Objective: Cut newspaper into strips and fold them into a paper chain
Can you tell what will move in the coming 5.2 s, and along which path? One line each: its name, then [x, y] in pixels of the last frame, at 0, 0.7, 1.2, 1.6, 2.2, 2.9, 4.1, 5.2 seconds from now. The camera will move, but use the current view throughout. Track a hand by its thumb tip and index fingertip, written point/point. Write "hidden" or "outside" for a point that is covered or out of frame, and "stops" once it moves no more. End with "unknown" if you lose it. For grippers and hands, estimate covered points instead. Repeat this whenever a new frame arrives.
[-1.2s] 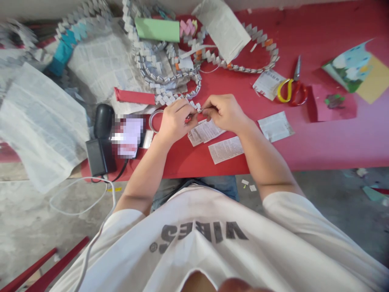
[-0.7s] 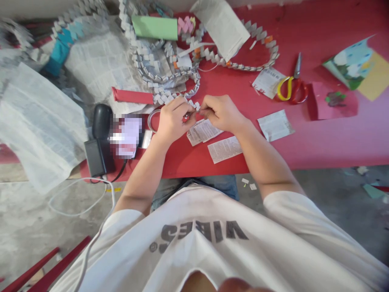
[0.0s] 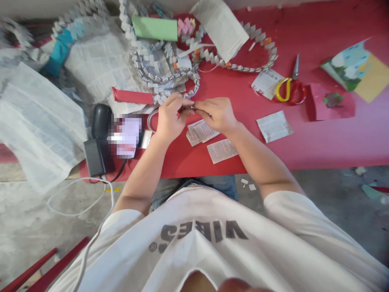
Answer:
folded newspaper strip: [193, 107] [202, 110] [201, 114] [199, 114] [201, 112] [201, 113] [198, 110] [195, 106]
left hand: [194, 107]/[193, 106] [193, 111]/[192, 109] [193, 112]/[189, 115] [187, 108]/[187, 111] [194, 114]/[192, 112] [194, 113]/[191, 114] [187, 110]/[191, 112] [192, 106]/[193, 110]
right hand: [197, 110]/[192, 108] [201, 108]/[199, 110] [198, 115]/[197, 116] [199, 116]/[198, 118] [199, 113]/[198, 114] [198, 114]/[197, 116] [196, 113]/[195, 114] [198, 109]/[195, 108]

